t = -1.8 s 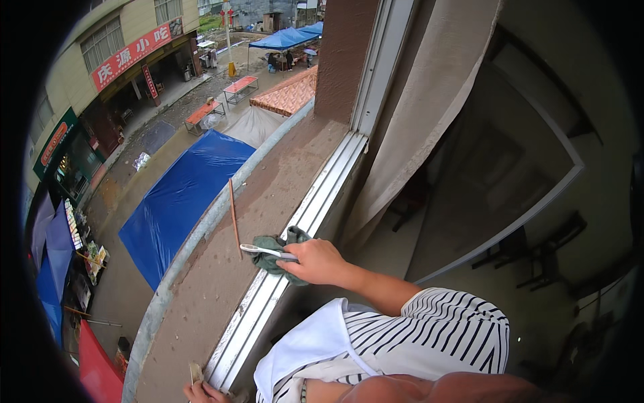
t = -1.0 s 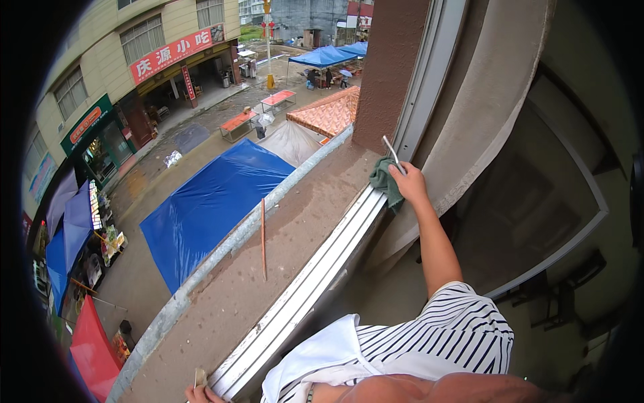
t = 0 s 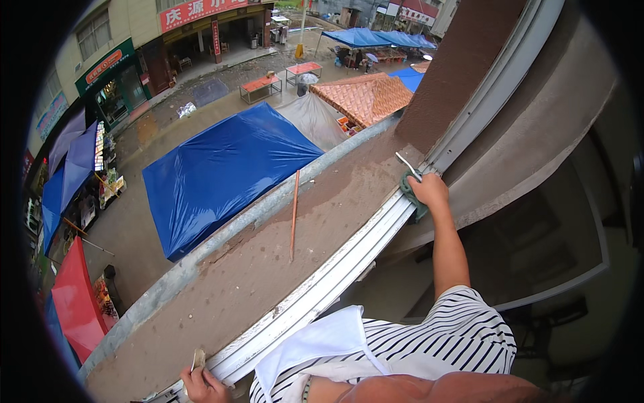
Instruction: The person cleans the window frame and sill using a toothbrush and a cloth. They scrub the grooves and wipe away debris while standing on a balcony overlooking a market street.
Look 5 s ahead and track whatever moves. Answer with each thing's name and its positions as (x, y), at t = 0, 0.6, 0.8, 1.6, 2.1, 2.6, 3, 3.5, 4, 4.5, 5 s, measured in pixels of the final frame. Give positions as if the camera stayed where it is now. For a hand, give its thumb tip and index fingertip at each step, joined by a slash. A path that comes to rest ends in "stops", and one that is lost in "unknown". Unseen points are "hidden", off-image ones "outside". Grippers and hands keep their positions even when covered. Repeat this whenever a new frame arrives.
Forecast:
green cloth: (412, 193) (339, 267) (309, 299) (399, 253) (422, 252) (432, 198) (430, 202) (393, 226) (345, 289) (262, 362) (381, 263)
white toothbrush: (409, 167) (331, 249) (296, 283) (418, 231) (454, 215) (441, 162) (433, 156) (401, 209) (312, 283) (253, 335) (436, 233)
right hand: (409, 179)/(422, 186) (337, 265)/(359, 268) (308, 295)/(328, 297) (417, 244)/(418, 240) (447, 227)/(447, 238) (444, 174)/(448, 179) (433, 169)/(438, 174) (395, 220)/(400, 225) (322, 296)/(329, 296) (261, 351)/(270, 353) (419, 229)/(405, 237)

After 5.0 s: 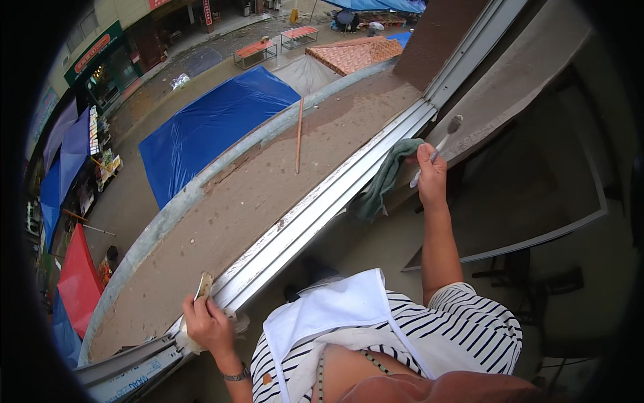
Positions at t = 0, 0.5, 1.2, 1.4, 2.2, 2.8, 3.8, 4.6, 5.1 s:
green cloth: (385, 177) (397, 137) (328, 216) (326, 210) (326, 216) (439, 114) (346, 180) (377, 152) (256, 258)
white toothbrush: (438, 149) (390, 133) (266, 249) (285, 250) (359, 205) (495, 101) (329, 160) (375, 111) (244, 216)
right hand: (421, 144)/(408, 152) (386, 140)/(393, 146) (289, 244)/(291, 241) (302, 230)/(307, 228) (341, 215)/(332, 217) (486, 88)/(473, 83) (346, 167)/(354, 166) (385, 125)/(391, 125) (270, 223)/(279, 222)

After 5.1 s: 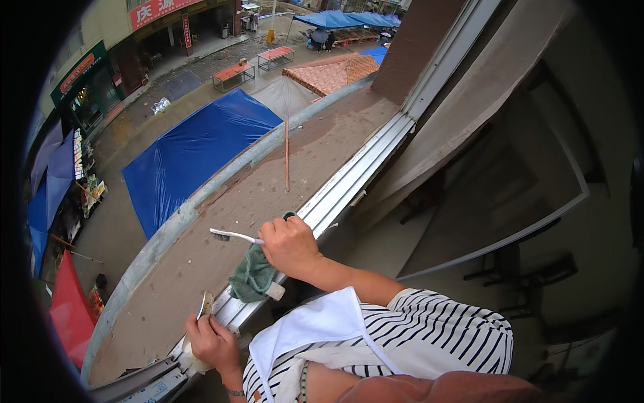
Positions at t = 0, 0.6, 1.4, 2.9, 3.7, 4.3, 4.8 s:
green cloth: (253, 275) (316, 188) (191, 294) (246, 275) (241, 268) (228, 285) (251, 258)
white toothbrush: (238, 236) (381, 112) (194, 367) (249, 315) (229, 315) (193, 360) (239, 296)
small flat paintbrush: (204, 306) (207, 332) (245, 394) (270, 359) (276, 352) (267, 337) (276, 345)
left hand: (209, 319)/(207, 317) (213, 339)/(208, 338) (255, 395)/(253, 397) (281, 361)/(279, 362) (287, 352)/(285, 356) (278, 338)/(275, 341) (287, 345)/(284, 348)
right hand: (263, 240)/(272, 238) (335, 130)/(321, 145) (195, 348)/(175, 354) (238, 292)/(226, 297) (220, 289)/(210, 300) (186, 335)/(184, 337) (232, 272)/(228, 279)

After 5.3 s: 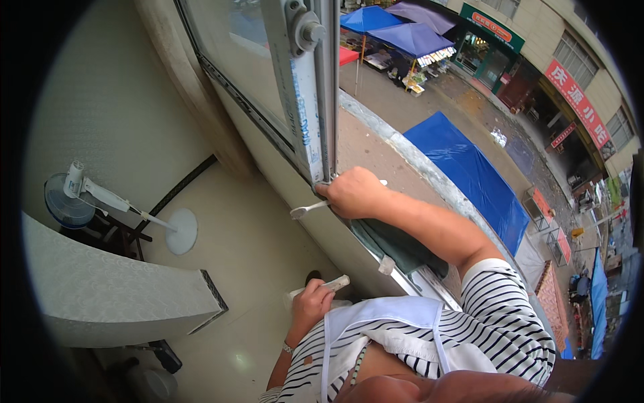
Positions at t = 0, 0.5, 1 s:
green cloth: (394, 245) (418, 266) (450, 271)
white toothbrush: (311, 208) (367, 267) (424, 315)
right hand: (336, 202)/(331, 194) (393, 264)/(372, 244) (444, 314)/(430, 310)

